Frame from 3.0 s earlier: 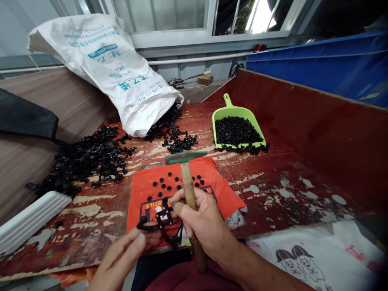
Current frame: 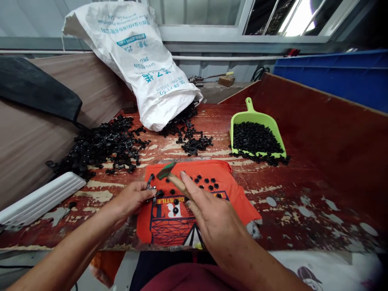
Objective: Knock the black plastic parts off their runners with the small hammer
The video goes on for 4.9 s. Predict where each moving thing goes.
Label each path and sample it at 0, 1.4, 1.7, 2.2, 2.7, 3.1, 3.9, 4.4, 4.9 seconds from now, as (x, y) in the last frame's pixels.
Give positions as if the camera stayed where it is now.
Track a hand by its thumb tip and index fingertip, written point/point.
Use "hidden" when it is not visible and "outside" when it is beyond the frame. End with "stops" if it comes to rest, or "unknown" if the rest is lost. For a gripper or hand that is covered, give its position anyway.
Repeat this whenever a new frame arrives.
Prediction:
small hammer with wooden handle: hidden (206, 208) (205, 209) (215, 197) (215, 201) (215, 200) (213, 201) (192, 184) (186, 175)
black plastic runner: (152, 188) (160, 201) (161, 198) (150, 185) (157, 173) stops
left hand: (163, 189)/(157, 196) (172, 205)/(163, 199) (172, 204)/(159, 194) (164, 185)/(149, 183) (167, 176)/(156, 170) (170, 173)/(153, 170) (169, 175)/(154, 172) stops

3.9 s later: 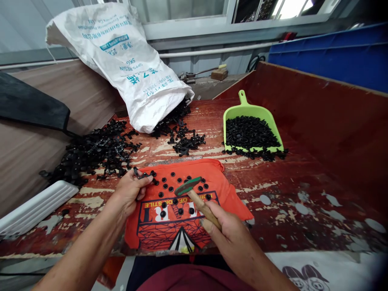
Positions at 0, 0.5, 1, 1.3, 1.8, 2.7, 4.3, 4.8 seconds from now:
small hammer with wooden handle: (200, 204) (178, 186) (172, 178) (174, 177) (173, 170) (176, 203) (197, 212) (196, 210)
black plastic runner: (141, 177) (142, 176) (141, 178) (139, 178) (137, 179) (159, 226) hidden (145, 181)
left hand: (156, 178)/(141, 176) (153, 179)/(141, 175) (152, 179)/(142, 176) (151, 178)/(142, 177) (148, 180)/(139, 180) (131, 233)/(120, 227) unknown
right hand: (206, 218)/(196, 209) (186, 195)/(181, 195) (176, 187)/(176, 187) (177, 186)/(179, 187) (181, 181)/(181, 183) (171, 227)/(168, 226) (203, 225)/(190, 216) (202, 225)/(194, 221)

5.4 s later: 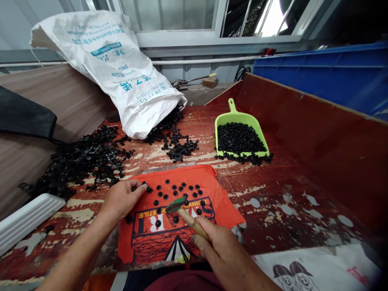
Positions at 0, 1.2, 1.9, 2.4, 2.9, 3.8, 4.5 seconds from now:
small hammer with wooden handle: (190, 221) (166, 182) (162, 181) (164, 178) (210, 179) (208, 181) (208, 184)
black plastic runner: hidden hidden hidden hidden hidden (155, 151) (144, 189)
right hand: (197, 233)/(191, 235) (175, 193)/(163, 174) (172, 192)/(160, 174) (170, 188)/(158, 169) (216, 185)/(206, 169) (216, 188)/(206, 173) (214, 190)/(206, 176)

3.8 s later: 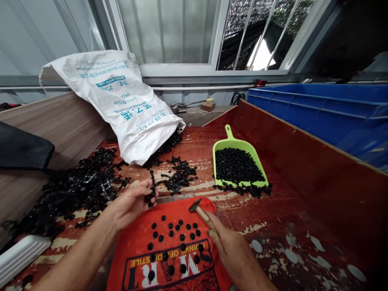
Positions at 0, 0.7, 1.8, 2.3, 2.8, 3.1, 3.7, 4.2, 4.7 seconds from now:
small hammer with wooden handle: (206, 220) (207, 223) (173, 226) (165, 230) (187, 222) (200, 218) (203, 228) stops
black plastic runner: (152, 189) (137, 234) (140, 229) (142, 231) (143, 222) (147, 209) (150, 207) (151, 209) (148, 208)
left hand: (155, 190)/(154, 186) (147, 228)/(141, 246) (146, 228)/(134, 236) (148, 225)/(140, 240) (147, 219)/(147, 230) (157, 213)/(151, 218) (163, 210)/(152, 215) (164, 211)/(151, 218) (160, 208)/(148, 217)
right hand: (214, 230)/(203, 209) (212, 232)/(204, 212) (182, 236)/(173, 215) (174, 237)/(165, 215) unknown

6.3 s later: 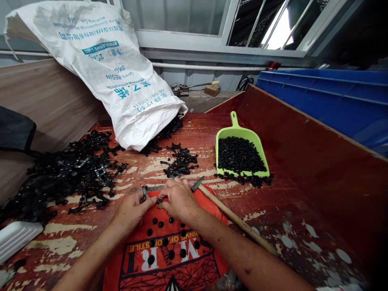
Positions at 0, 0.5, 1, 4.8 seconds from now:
black plastic runner: (145, 195) (146, 194) (145, 197) (132, 206)
left hand: (157, 197)/(144, 206) (158, 196)/(145, 206) (156, 199)/(145, 208) (137, 213)/(135, 214)
right hand: (157, 203)/(160, 202) (157, 204)/(161, 202) (180, 195)/(179, 190) (199, 179)/(194, 178)

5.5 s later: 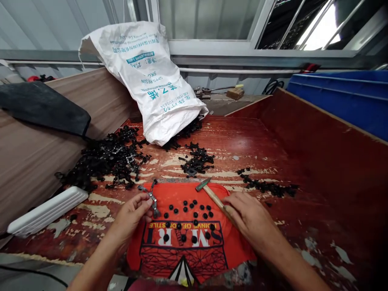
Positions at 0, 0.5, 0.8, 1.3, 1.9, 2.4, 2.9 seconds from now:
small hammer with wooden handle: (224, 209) (224, 209) (224, 209) (224, 209) (227, 211) (237, 213) (226, 224)
black plastic runner: (150, 198) (150, 199) (150, 198) (166, 212) (151, 200) (165, 200) (165, 200)
left hand: (155, 201)/(152, 200) (141, 200)/(156, 189) (145, 200)/(152, 197) (160, 214)/(155, 200) (164, 208)/(160, 204) (177, 206)/(169, 209) (176, 207)/(167, 209)
right hand: (228, 205)/(223, 205) (210, 223)/(202, 222) (183, 217)/(175, 213) (174, 220)/(173, 215) (227, 217)/(230, 215) (243, 221)/(231, 208) (232, 232)/(220, 223)

